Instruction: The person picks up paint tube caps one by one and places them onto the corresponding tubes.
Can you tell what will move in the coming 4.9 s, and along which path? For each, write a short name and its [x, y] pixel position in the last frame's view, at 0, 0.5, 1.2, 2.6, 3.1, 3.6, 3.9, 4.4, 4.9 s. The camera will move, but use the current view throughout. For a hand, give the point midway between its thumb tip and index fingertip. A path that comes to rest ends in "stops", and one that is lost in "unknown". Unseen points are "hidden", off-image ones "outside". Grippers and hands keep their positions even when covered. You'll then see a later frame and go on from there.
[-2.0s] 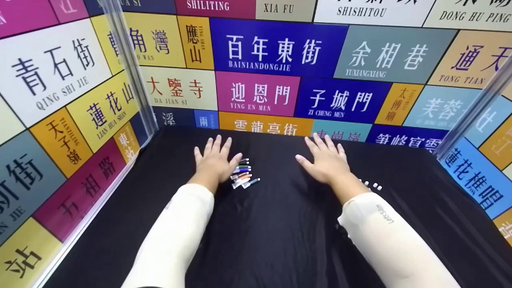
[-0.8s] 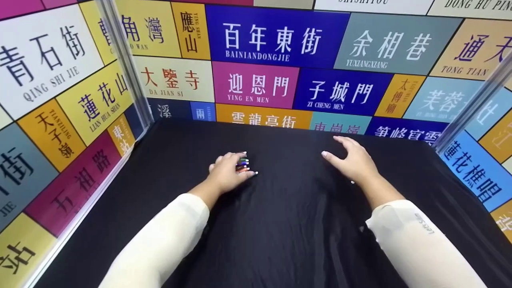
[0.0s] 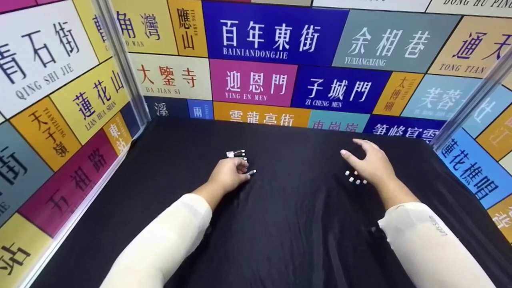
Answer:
blue paint tube: [250, 173] [250, 173] [250, 173] [252, 175] [252, 173] [254, 166] [257, 161] [261, 155] [263, 152]
small white tube cap: [376, 180] [376, 180] [376, 180] [375, 180] [377, 178] [375, 168] [369, 163] [356, 158] [349, 155]
left hand: [254, 169] [253, 172] [255, 174] [254, 175] [256, 172] [259, 165] [262, 159] [267, 152] [269, 149]
right hand: [353, 142] [364, 146] [375, 154] [379, 177] [381, 176] [378, 164] [372, 159] [360, 154] [352, 151]

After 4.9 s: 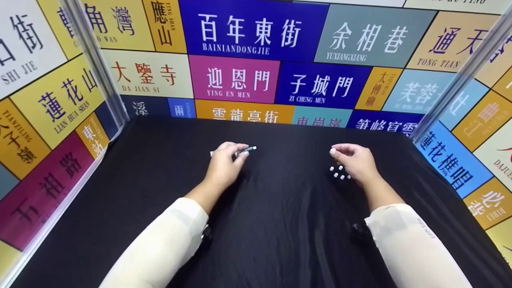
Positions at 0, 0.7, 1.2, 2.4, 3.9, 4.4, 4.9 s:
blue paint tube: [246, 150] [254, 147] [256, 146] [258, 143] [269, 144] [277, 147] [282, 151]
small white tube cap: [333, 151] [323, 149] [317, 147] [317, 142] [316, 140] [314, 142] [311, 146]
left hand: [253, 147] [260, 142] [262, 142] [264, 139] [275, 140] [283, 143] [290, 147]
right hand: [335, 147] [325, 145] [320, 143] [321, 137] [321, 138] [319, 140] [316, 146]

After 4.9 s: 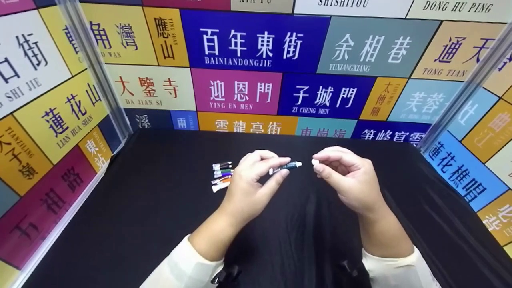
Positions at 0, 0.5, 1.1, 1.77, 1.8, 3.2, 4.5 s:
small white tube cap: [315, 162] [308, 166] [305, 169] stops
left hand: [294, 162] [296, 164] [298, 167] stops
right hand: [320, 161] [314, 165] [310, 168] stops

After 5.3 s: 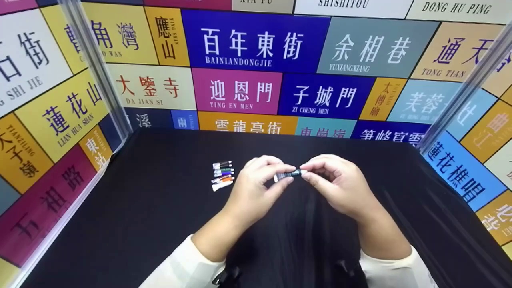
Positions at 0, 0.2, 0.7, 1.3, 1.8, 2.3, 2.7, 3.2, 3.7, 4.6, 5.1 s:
blue paint tube: [289, 174] [289, 175] [288, 177] [288, 191] [288, 200] [289, 206] [290, 206] [291, 215] [291, 216] [286, 216] [286, 216]
small white tube cap: [303, 172] [304, 172] [303, 174] [301, 191] [299, 200] [298, 207] [299, 207] [298, 215] stops
left hand: [299, 171] [298, 170] [297, 174] [296, 188] [295, 198] [294, 204] [296, 204] [294, 212] [295, 212] [266, 181] [245, 173]
right hand: [308, 171] [307, 170] [319, 163] [346, 145] [359, 146] [364, 151] [366, 154] [370, 161] [368, 166] [365, 175] [363, 178]

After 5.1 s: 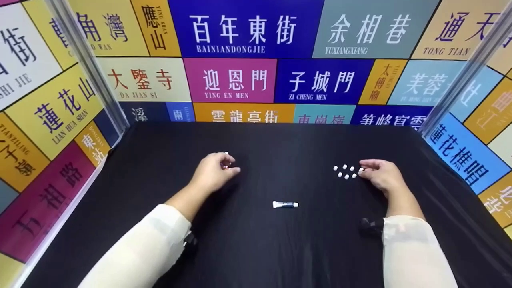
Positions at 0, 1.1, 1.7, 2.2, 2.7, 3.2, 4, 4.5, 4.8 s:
white paint tube: [217, 177] [217, 177] [225, 178] [225, 176] [224, 170] [231, 165] [237, 160] [245, 158] [248, 157]
small white tube cap: [361, 170] [361, 170] [360, 170] [361, 168] [362, 165] [365, 154] [361, 144] [358, 139] [356, 136]
left hand: [241, 163] [227, 170] [228, 177] [227, 176] [230, 169] [235, 164] [242, 158] [251, 155] [254, 155]
right hand: [363, 164] [362, 166] [362, 166] [363, 163] [364, 160] [368, 149] [367, 139] [363, 133] [361, 131]

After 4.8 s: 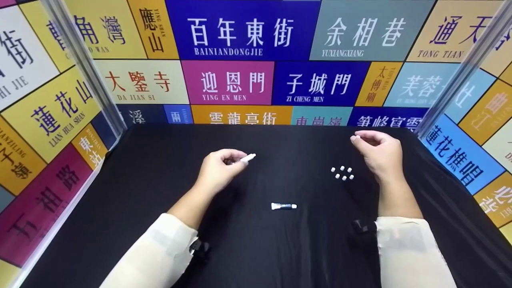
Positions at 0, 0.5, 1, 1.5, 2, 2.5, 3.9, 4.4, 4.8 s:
white paint tube: [246, 158] [252, 157] [258, 158] [261, 160] [266, 162] [272, 166] [279, 175] stops
small white tube cap: [353, 138] [350, 135] [347, 134] [342, 134] [337, 137] [330, 144] [302, 168] [299, 171] [297, 172]
left hand: [252, 156] [260, 154] [265, 155] [269, 156] [273, 158] [279, 161] [286, 172] stops
right hand: [358, 132] [356, 129] [354, 128] [349, 129] [344, 131] [337, 137] [306, 166] [303, 168] [300, 170]

